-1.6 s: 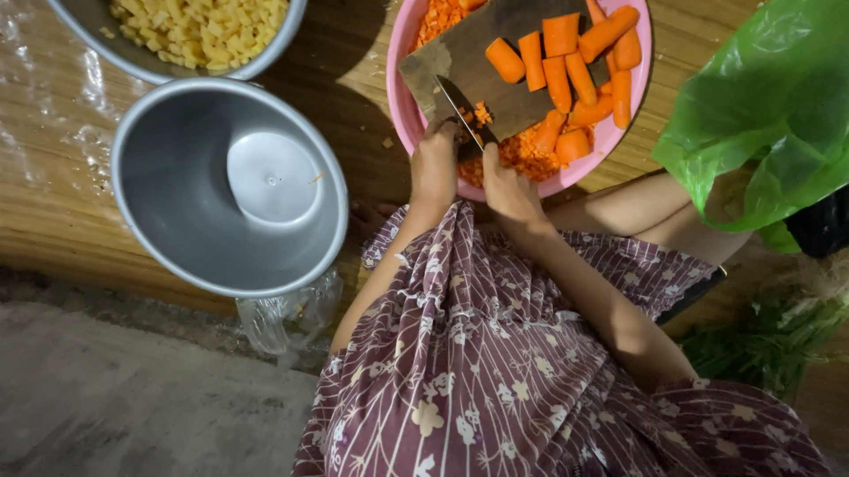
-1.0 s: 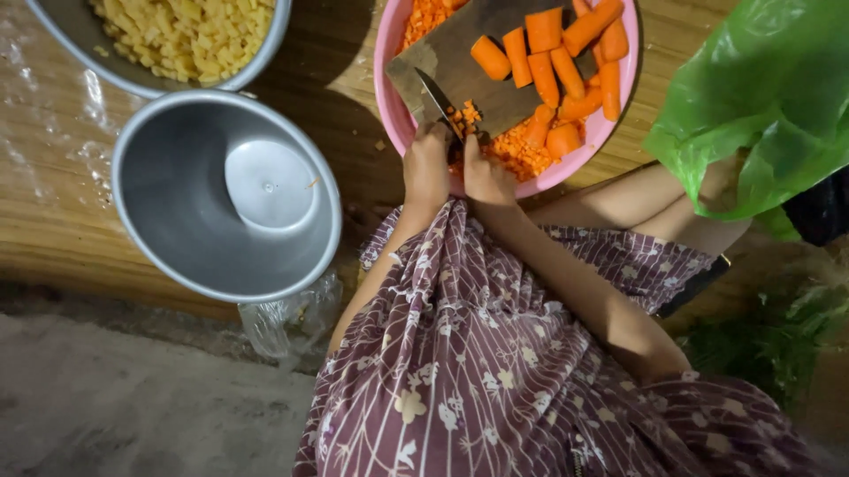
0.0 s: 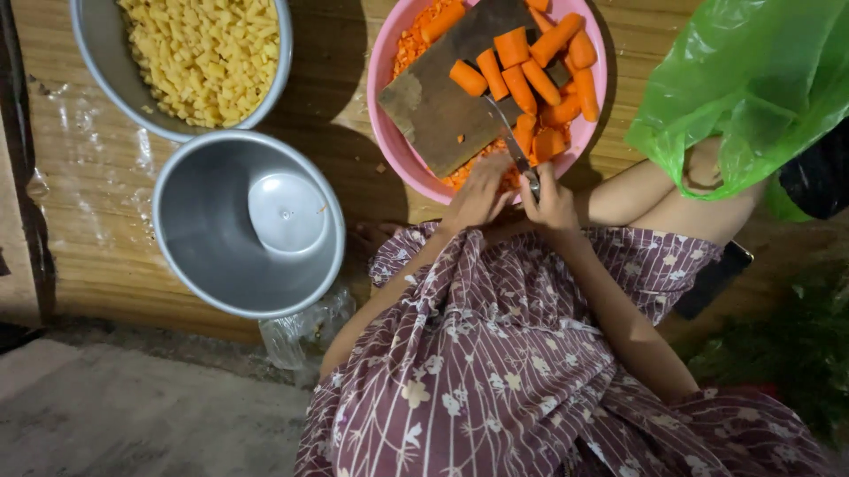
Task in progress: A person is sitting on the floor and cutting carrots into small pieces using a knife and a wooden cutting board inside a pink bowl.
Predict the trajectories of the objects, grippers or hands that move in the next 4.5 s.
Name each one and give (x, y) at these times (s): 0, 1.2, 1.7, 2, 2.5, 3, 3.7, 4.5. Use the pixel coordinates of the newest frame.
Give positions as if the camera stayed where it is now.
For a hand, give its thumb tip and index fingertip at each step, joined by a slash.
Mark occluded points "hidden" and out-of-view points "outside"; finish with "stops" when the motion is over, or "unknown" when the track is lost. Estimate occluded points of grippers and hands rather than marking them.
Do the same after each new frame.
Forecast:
kitchen knife: (513, 146) (500, 164) (581, 123) (580, 127) (581, 141) (544, 127) (467, 135) (462, 128)
short carrot chunk: (467, 78) (467, 78) (467, 78) (467, 78) (474, 85) (465, 147) stops
left hand: (519, 191)/(506, 158) (504, 187)/(506, 157) (502, 197)/(500, 195) (537, 201)/(531, 198) (490, 104)/(454, 69) (470, 156)/(456, 139) (465, 150)/(453, 146) (462, 150)/(451, 146)
right hand: (519, 182)/(531, 172) (526, 186)/(541, 176) (588, 162)/(608, 156) (585, 163)/(604, 157) (583, 167)/(600, 159) (543, 169)/(552, 159) (489, 180)/(486, 150) (488, 157)/(484, 162)

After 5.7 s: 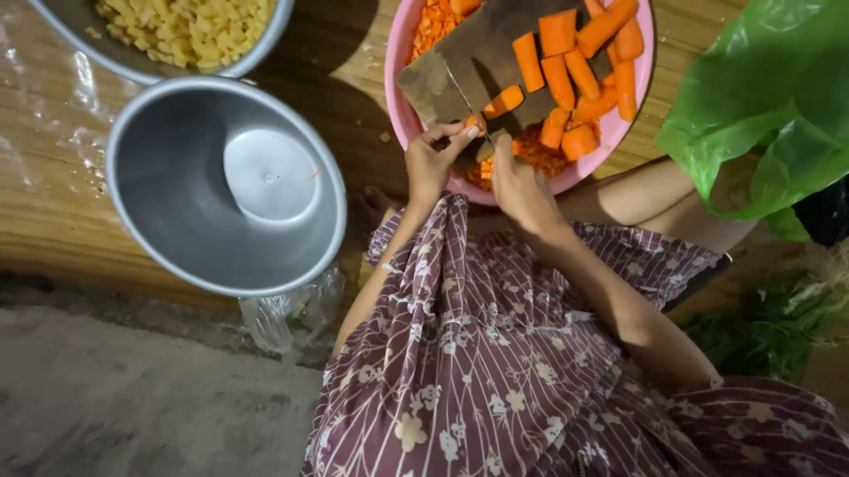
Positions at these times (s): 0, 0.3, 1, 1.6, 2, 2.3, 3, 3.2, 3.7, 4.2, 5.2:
kitchen knife: (475, 115) (475, 122) (482, 115) (483, 130) (477, 137) (472, 129) (471, 108) (477, 111) (490, 111) (490, 128) (475, 123)
left hand: (478, 134)/(464, 125) (478, 132)/(466, 123) (478, 134)/(467, 128) (473, 135)/(464, 134) (475, 133)/(467, 129) (473, 134)/(467, 131) (473, 133)/(465, 129) (476, 130)/(465, 126) (467, 133)/(460, 127) (460, 141)/(462, 123) (461, 132)/(453, 124)
right hand: (492, 177)/(499, 137) (494, 169)/(490, 153) (491, 156)/(507, 131) (511, 183)/(510, 147) (507, 187)/(501, 161) (499, 180)/(495, 168) (497, 146)/(506, 137) (488, 154)/(511, 135) (499, 149)/(513, 128) (497, 174)/(509, 154) (491, 171)/(491, 146)

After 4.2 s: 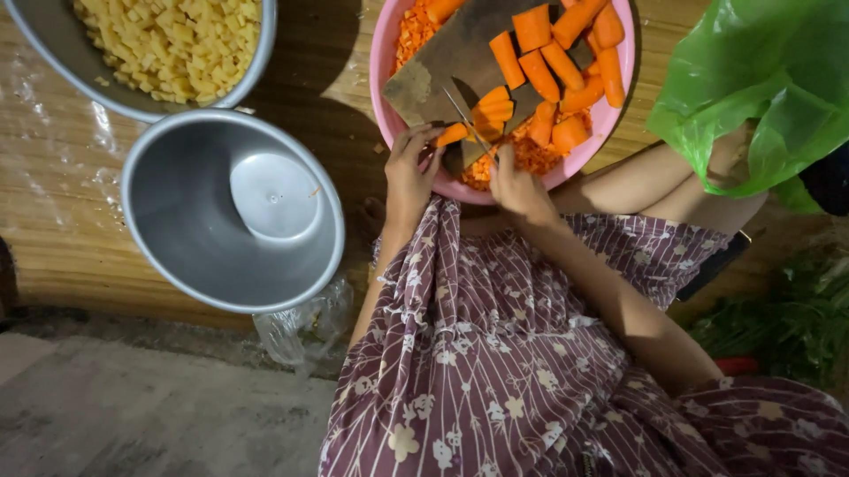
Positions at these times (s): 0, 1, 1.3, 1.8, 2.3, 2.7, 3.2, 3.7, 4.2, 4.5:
kitchen knife: (475, 130) (457, 129) (459, 131) (465, 140) (461, 133) (450, 113) (452, 118) (477, 121) (451, 134) (450, 130)
left hand: (443, 148)/(442, 130) (444, 137)/(437, 130) (451, 138)/(439, 131) (458, 140)/(441, 128) (460, 141)/(443, 129) (459, 140)/(442, 128) (444, 146)/(437, 135) (430, 144)/(433, 120) (455, 151)/(430, 117) (457, 151)/(426, 123)
right hand: (487, 175)/(497, 154) (476, 174)/(476, 150) (483, 169)/(480, 146) (490, 183)/(487, 164) (485, 176)/(484, 149) (474, 156)/(484, 133) (468, 153)/(489, 130) (496, 164)/(505, 150) (468, 169)/(472, 153) (475, 173)/(483, 153)

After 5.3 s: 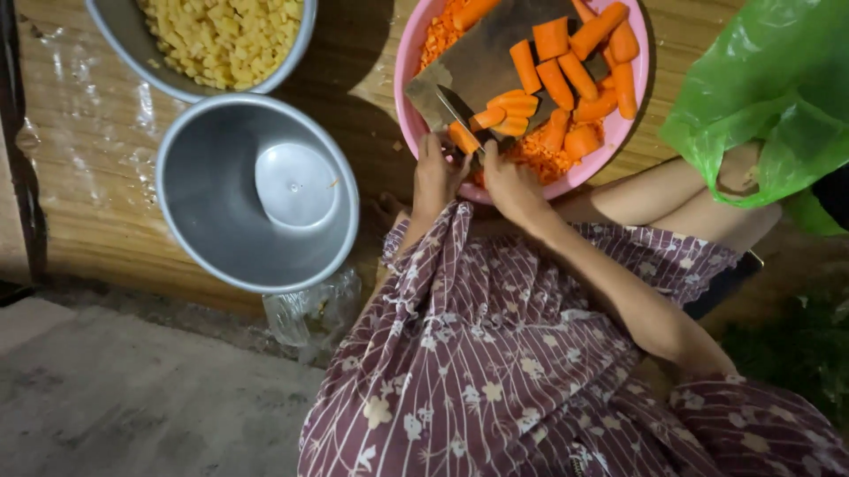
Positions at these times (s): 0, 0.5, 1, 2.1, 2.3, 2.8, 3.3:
kitchen knife: (467, 127) (460, 120) (457, 125) (456, 120) (455, 121) (451, 123) (526, 109)
left hand: (474, 155)/(450, 147) (475, 157)/(452, 151) (473, 154)/(447, 148) (455, 150)/(441, 143) (455, 147)/(440, 140) (452, 151)/(440, 145) (471, 121)/(458, 107)
right hand: (474, 191)/(490, 145) (481, 150)/(494, 146) (477, 170)/(482, 154) (476, 164)/(490, 143) (445, 177)/(482, 150) (472, 166)/(480, 139) (527, 160)/(541, 141)

